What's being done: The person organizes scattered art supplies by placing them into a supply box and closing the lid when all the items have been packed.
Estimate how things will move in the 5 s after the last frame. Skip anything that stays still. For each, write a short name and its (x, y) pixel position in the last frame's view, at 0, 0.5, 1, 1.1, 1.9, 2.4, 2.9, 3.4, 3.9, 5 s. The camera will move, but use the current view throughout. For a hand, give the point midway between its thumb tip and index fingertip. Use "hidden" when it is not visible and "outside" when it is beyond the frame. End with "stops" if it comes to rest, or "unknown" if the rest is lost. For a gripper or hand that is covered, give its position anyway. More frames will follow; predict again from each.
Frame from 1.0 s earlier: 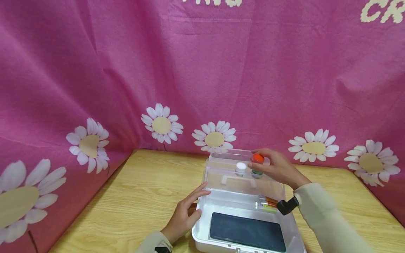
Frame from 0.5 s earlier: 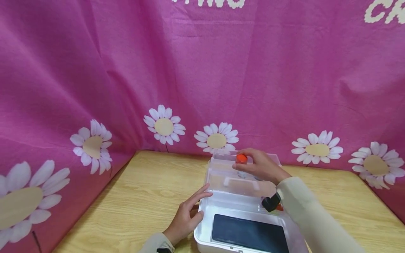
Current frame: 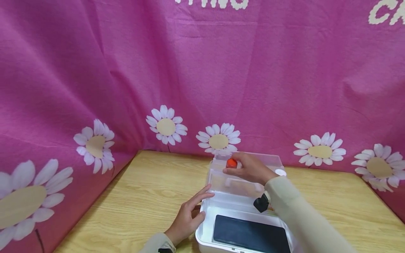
right hand: (227, 168) (225, 168) (224, 168) (224, 168) (223, 169) (222, 168) (222, 168) (221, 167) (225, 166) (272, 160)

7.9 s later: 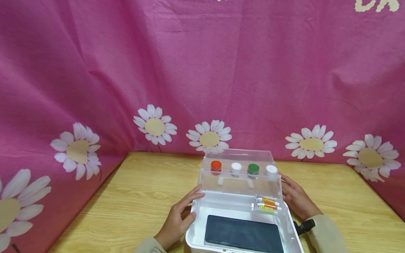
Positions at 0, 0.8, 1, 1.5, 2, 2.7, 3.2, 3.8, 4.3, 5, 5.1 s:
left hand: (203, 200) (195, 189) (194, 185) (193, 174) (197, 169) (204, 168) (205, 170) (206, 169) stops

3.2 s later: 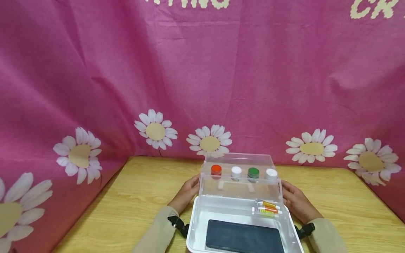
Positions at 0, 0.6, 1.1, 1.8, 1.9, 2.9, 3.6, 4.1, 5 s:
white supply box with clear hinged lid: (242, 212) (242, 212) (242, 212) (242, 210) (242, 210) (242, 210) (242, 210) (243, 208) (244, 204)
left hand: (206, 174) (206, 173) (207, 173) (206, 171) (205, 170) (203, 170) (202, 172) (203, 170) (203, 166)
right hand: (276, 179) (275, 178) (274, 178) (275, 176) (276, 176) (278, 177) (279, 176) (280, 174) (281, 169)

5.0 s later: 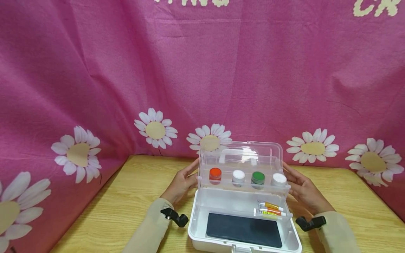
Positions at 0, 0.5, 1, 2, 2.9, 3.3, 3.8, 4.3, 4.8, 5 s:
left hand: (203, 165) (203, 163) (201, 161) (197, 154) (197, 152) (198, 152) (199, 152) (199, 153) (200, 155) (201, 156)
right hand: (282, 169) (283, 165) (284, 161) (286, 158) (287, 158) (286, 158) (287, 158) (289, 156) (287, 161) (285, 163)

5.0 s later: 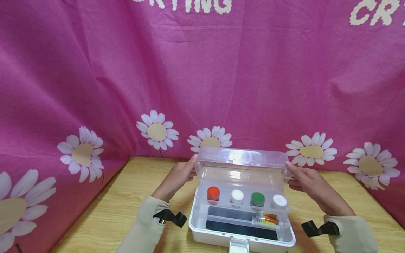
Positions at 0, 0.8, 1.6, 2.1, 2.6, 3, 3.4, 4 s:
white supply box with clear hinged lid: (242, 202) (243, 200) (242, 197) (242, 196) stops
left hand: (202, 157) (204, 162) (205, 160) (205, 160) (204, 160) (205, 162) (205, 164) (206, 166)
right hand: (284, 165) (284, 165) (283, 166) (282, 166) (281, 167) (279, 170) stops

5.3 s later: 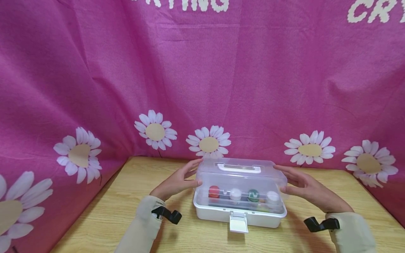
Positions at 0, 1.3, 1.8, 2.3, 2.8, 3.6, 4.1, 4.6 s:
left hand: (204, 168) (206, 176) (205, 178) (205, 178) (205, 179) (205, 180) (204, 180) (211, 178)
right hand: (277, 174) (277, 183) stops

